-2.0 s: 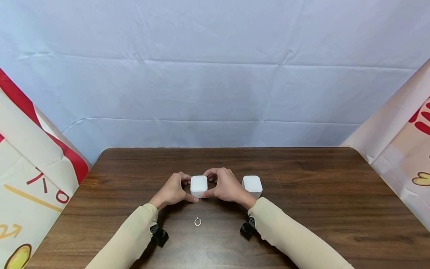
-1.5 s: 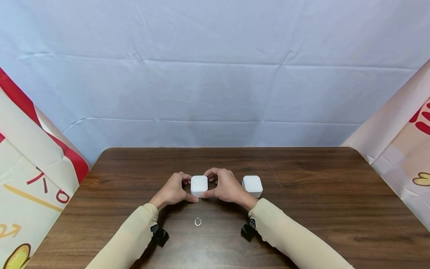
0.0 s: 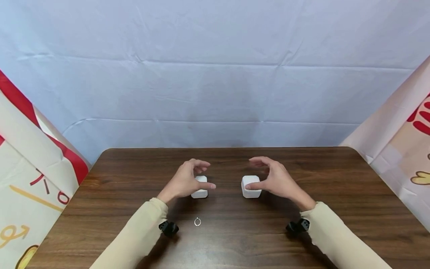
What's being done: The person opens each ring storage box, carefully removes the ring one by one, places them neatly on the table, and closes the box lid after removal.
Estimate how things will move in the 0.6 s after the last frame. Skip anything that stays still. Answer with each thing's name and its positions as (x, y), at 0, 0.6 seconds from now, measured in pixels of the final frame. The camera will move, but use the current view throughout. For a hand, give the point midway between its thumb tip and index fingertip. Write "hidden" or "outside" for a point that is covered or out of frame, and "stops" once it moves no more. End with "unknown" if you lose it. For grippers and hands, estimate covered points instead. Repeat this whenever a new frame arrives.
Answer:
left hand: (218, 176) (245, 183)
right hand: (252, 174) (265, 185)

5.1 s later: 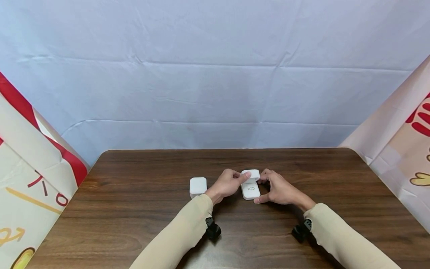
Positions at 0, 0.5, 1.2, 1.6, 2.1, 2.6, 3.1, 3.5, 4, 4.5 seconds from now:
left hand: (252, 176) (251, 175) (249, 179) (248, 185) (252, 190) stops

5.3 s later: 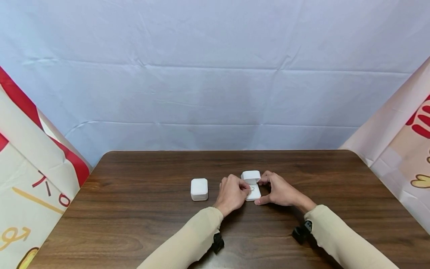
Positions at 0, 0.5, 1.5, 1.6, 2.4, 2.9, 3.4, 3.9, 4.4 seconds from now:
silver ring: (252, 190) (252, 192) (256, 220) (257, 222) stops
left hand: (255, 188) (256, 192) (260, 222) (261, 223) (260, 224) (256, 215) (247, 187) (248, 176) (252, 176)

